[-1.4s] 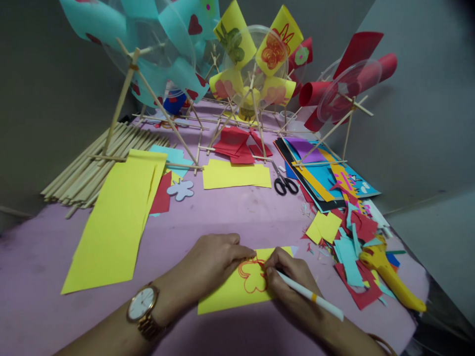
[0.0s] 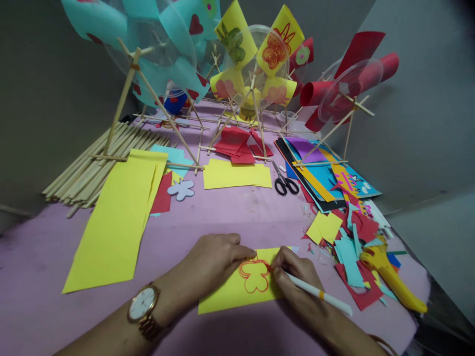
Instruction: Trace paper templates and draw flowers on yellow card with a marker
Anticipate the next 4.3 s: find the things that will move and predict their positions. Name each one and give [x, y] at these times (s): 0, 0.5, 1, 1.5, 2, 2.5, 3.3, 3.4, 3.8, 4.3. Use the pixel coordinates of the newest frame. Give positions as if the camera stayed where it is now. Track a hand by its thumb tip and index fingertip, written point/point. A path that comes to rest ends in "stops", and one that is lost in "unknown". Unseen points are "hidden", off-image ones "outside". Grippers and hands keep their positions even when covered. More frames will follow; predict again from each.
right hand: [277, 271]/[277, 277] [277, 273]/[279, 280] [278, 275]/[278, 281] [278, 276]/[277, 283] [275, 278]/[274, 284] [273, 280]/[271, 285] [272, 281]/[270, 286] [272, 282]/[270, 287] [274, 278]/[274, 285] [271, 274]/[272, 281]

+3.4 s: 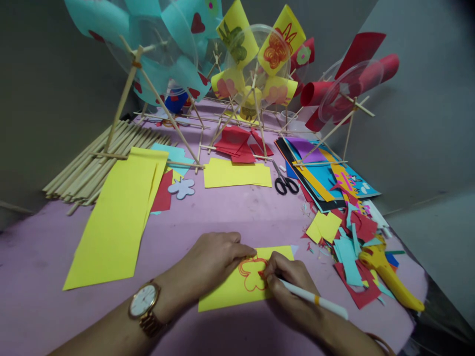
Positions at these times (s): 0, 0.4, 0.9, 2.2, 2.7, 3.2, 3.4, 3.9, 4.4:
right hand: [271, 280]/[270, 285] [273, 276]/[274, 283] [271, 272]/[272, 279] [264, 271]/[266, 279] stops

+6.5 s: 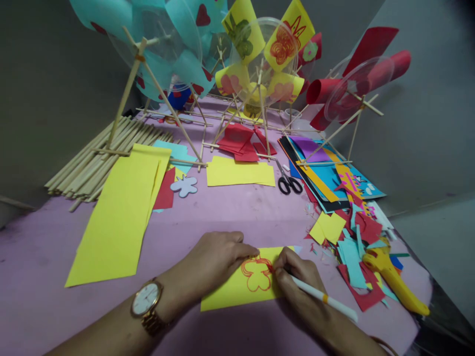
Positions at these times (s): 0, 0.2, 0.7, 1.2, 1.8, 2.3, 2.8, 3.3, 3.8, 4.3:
white marker with orange band: [314, 292] [315, 293] [315, 295] [314, 295] [311, 297] [308, 299] [308, 300] [303, 297] [301, 297] [299, 297]
right hand: [279, 272]/[280, 278] [279, 270]/[280, 279] [279, 274]/[282, 282] [278, 274]/[281, 282] [275, 276]/[274, 284] [273, 279]/[271, 286] [273, 280]/[271, 285] [266, 274]/[267, 279] [265, 273]/[266, 280] [263, 271]/[263, 278]

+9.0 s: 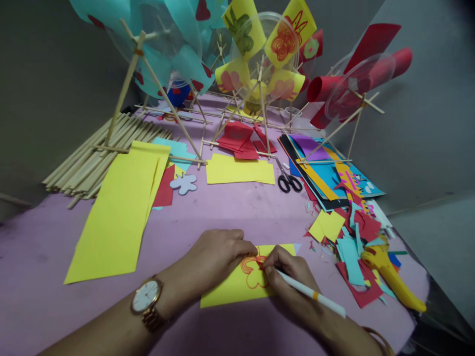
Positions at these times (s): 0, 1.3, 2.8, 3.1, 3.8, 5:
white marker with orange band: [303, 289] [296, 293] [286, 281] [282, 279] [273, 273] [304, 288]

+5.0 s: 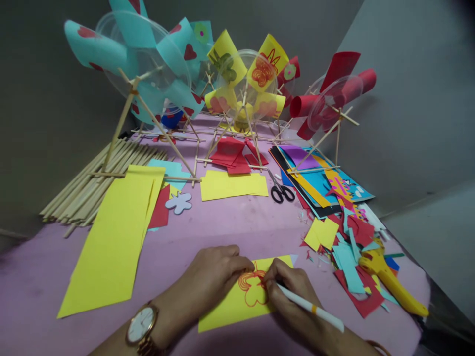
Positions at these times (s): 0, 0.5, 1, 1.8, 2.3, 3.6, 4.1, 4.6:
white marker with orange band: [303, 303] [307, 302] [307, 306] [311, 302] [309, 302] [303, 308] [297, 310] [295, 312]
right hand: [270, 283]/[270, 291] [273, 285]/[274, 293] [272, 289]/[272, 296] [276, 284]/[277, 290] [275, 286]/[276, 293] [266, 288]/[267, 295] [260, 286]/[262, 296] [259, 289]/[259, 302]

